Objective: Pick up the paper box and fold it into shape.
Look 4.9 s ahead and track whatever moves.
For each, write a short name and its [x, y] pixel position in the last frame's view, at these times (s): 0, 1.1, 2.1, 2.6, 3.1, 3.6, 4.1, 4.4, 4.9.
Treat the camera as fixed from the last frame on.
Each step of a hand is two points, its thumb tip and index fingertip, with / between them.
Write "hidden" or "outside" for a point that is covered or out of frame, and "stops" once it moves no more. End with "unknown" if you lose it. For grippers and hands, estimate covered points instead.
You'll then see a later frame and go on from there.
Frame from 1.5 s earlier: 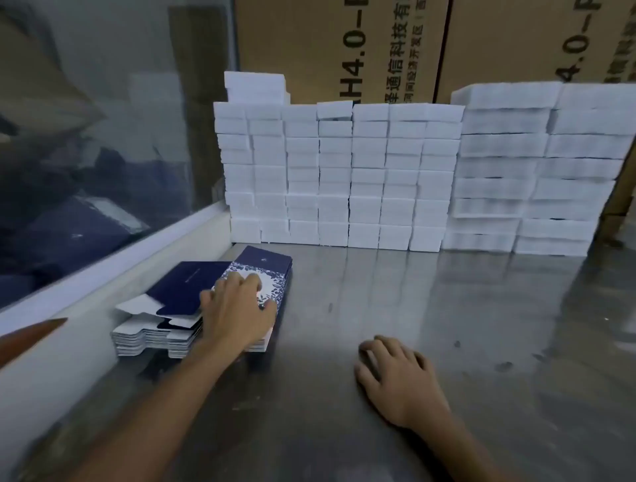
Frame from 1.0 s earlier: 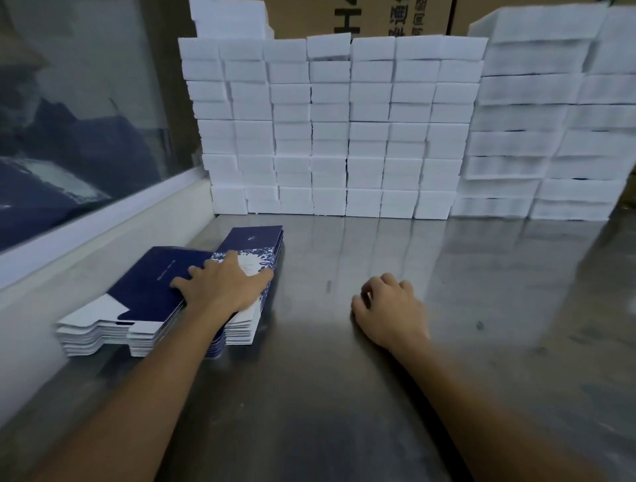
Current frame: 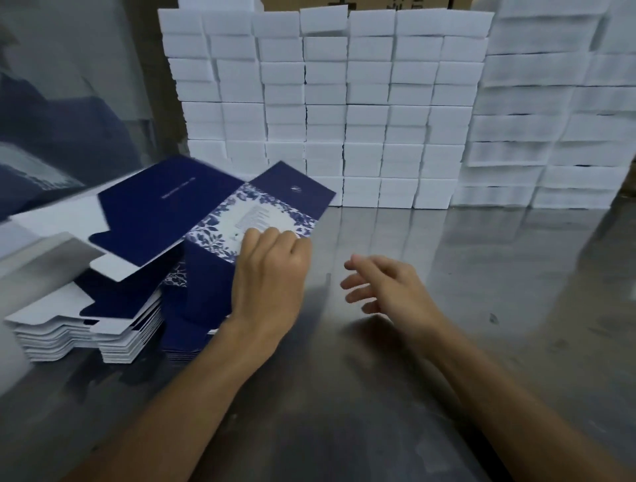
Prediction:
navy floral paper box: [219, 219] [347, 237] [357, 232] [390, 233] [372, 232] [360, 229] [350, 232] [353, 240] [357, 235]
left hand: [270, 256]/[290, 259] [280, 247]/[278, 229] [329, 232]/[336, 226] [324, 292]/[341, 263] [330, 249]/[330, 247] [299, 240]/[312, 262] [296, 243]/[308, 263] [297, 245]/[300, 279] [315, 251]/[315, 272]
right hand: [352, 255]/[343, 269] [415, 233]/[393, 228] [369, 236]/[392, 195] [439, 236]/[423, 224] [418, 227]/[397, 236] [427, 229]/[449, 230] [389, 275]/[393, 226] [391, 250]/[391, 242] [387, 250]/[395, 261]

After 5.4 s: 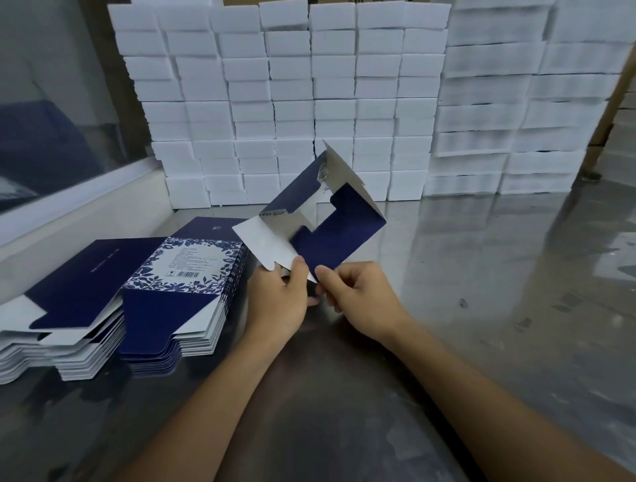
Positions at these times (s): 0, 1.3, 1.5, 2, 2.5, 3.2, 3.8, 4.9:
navy floral paper box: [313, 217] [316, 221] [318, 228] [303, 231] [305, 249] [305, 250] [304, 242] [326, 251]
left hand: [295, 259]/[306, 267] [289, 259]/[294, 255] [295, 261]/[270, 220] [301, 256]/[285, 225] [296, 230]/[282, 230] [294, 229]/[278, 230] [296, 234]/[281, 222] [306, 265]/[282, 289]
right hand: [319, 264]/[318, 295] [370, 243]/[365, 270] [359, 244]/[374, 272] [367, 220]/[345, 217] [347, 234]/[349, 245] [333, 252]/[348, 272] [335, 272]/[342, 250] [361, 216]/[369, 236]

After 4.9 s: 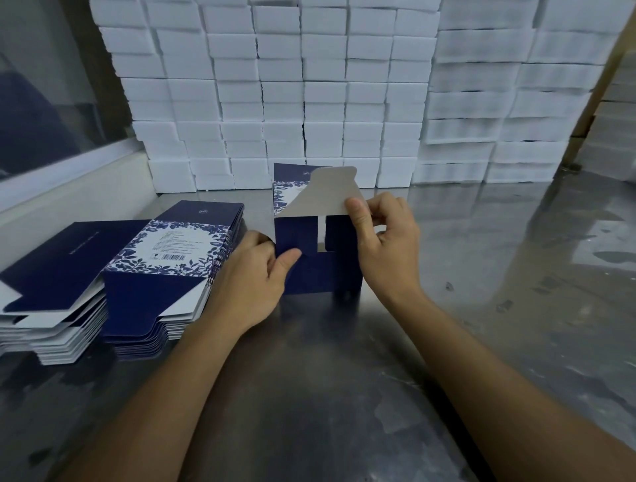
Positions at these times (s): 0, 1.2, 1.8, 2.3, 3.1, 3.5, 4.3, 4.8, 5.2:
navy floral paper box: [316, 234] [302, 231] [304, 231] [306, 232] [297, 228] [296, 214] [310, 202] [319, 219] [318, 224]
left hand: [295, 248]/[271, 273] [268, 220]/[269, 208] [280, 218]/[280, 214] [271, 220]/[269, 211] [287, 248]/[254, 199] [292, 242]/[246, 194] [285, 241]/[279, 229] [317, 261]/[276, 224] [315, 270]/[275, 240]
right hand: [352, 198]/[359, 219] [334, 216]/[334, 214] [311, 222]/[312, 213] [331, 215]/[333, 205] [312, 245]/[333, 193] [307, 237]/[345, 182] [342, 242]/[356, 204] [341, 212]/[338, 204] [358, 218]/[341, 225]

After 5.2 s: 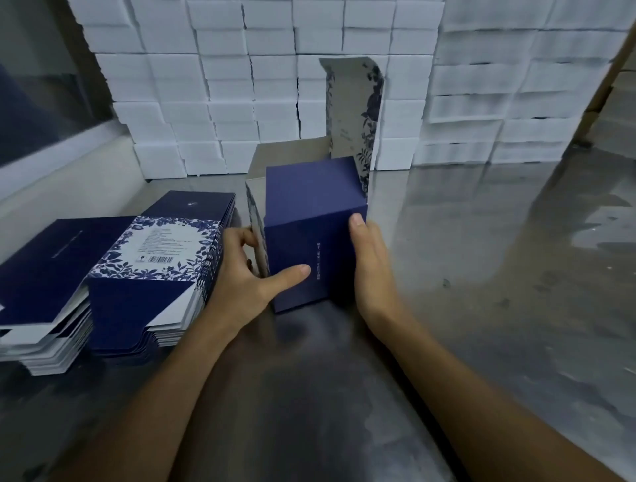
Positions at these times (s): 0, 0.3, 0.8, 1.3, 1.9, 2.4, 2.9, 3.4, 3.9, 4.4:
navy floral paper box: [310, 224] [299, 213] [300, 206] [302, 204] [309, 212] [301, 221] [286, 224] [292, 221] [298, 214] [304, 205]
left hand: [308, 272]/[265, 240] [310, 275]/[244, 219] [312, 272]/[245, 205] [301, 278]/[250, 204] [320, 275]/[254, 188] [280, 239]/[266, 209] [239, 218]/[247, 236] [261, 225]/[271, 253] [282, 233]/[266, 250] [274, 226]/[240, 194]
right hand: [351, 219]/[334, 223] [335, 228]/[364, 218] [323, 236]/[335, 272] [351, 228]/[364, 260] [356, 198]/[346, 219] [350, 188]/[328, 190] [360, 196]/[349, 204] [328, 211]/[349, 188] [336, 206]/[358, 186] [345, 202]/[372, 200]

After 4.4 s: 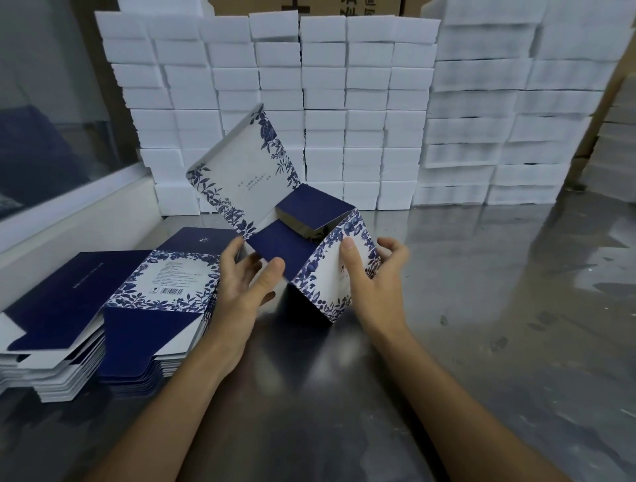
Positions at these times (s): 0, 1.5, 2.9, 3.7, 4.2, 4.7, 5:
navy floral paper box: [306, 244] [305, 273] [299, 274] [279, 262] [301, 273] [294, 276] [299, 273]
left hand: [278, 263]/[249, 233] [268, 259]/[268, 230] [265, 259]/[265, 238] [267, 269]/[248, 248] [273, 266]/[250, 228] [263, 262]/[250, 228] [273, 264]/[269, 242]
right hand: [344, 241]/[369, 239] [335, 241]/[332, 228] [334, 251]/[329, 243] [337, 257]/[342, 241] [287, 287]/[356, 221] [330, 245]/[337, 231] [308, 259]/[315, 244]

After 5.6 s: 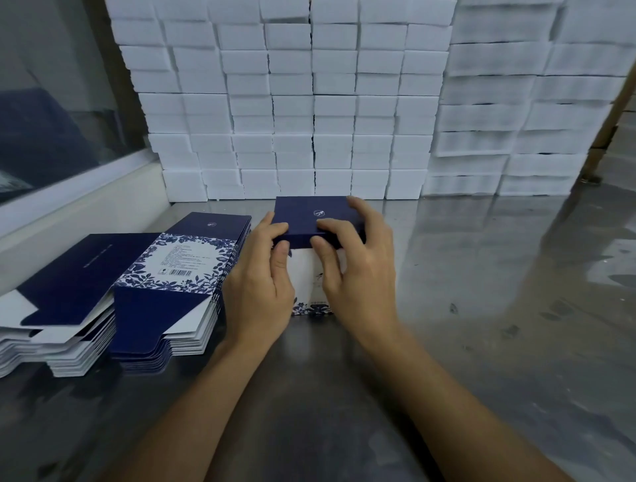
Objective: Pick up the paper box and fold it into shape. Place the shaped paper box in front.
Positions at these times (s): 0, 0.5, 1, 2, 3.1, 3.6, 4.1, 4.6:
navy floral paper box: [312, 253] [315, 251] [311, 243] [255, 184] [256, 172] stops
navy floral paper box: [131, 275] [131, 275] [131, 275] [131, 275] [131, 278] [141, 281] [180, 226] [302, 247]
left hand: [281, 242]/[283, 228] [276, 240]/[277, 224] [292, 247]/[277, 204] [228, 262]/[206, 251] [228, 265]/[205, 257] [207, 273]/[209, 255] [239, 255]/[260, 257] [258, 239]/[243, 225]
right hand: [319, 238]/[321, 226] [345, 234]/[344, 223] [327, 249]/[314, 222] [275, 204]/[273, 164] [276, 258]/[282, 258] [354, 255]/[343, 256] [320, 247]/[308, 257] [378, 243]/[364, 249]

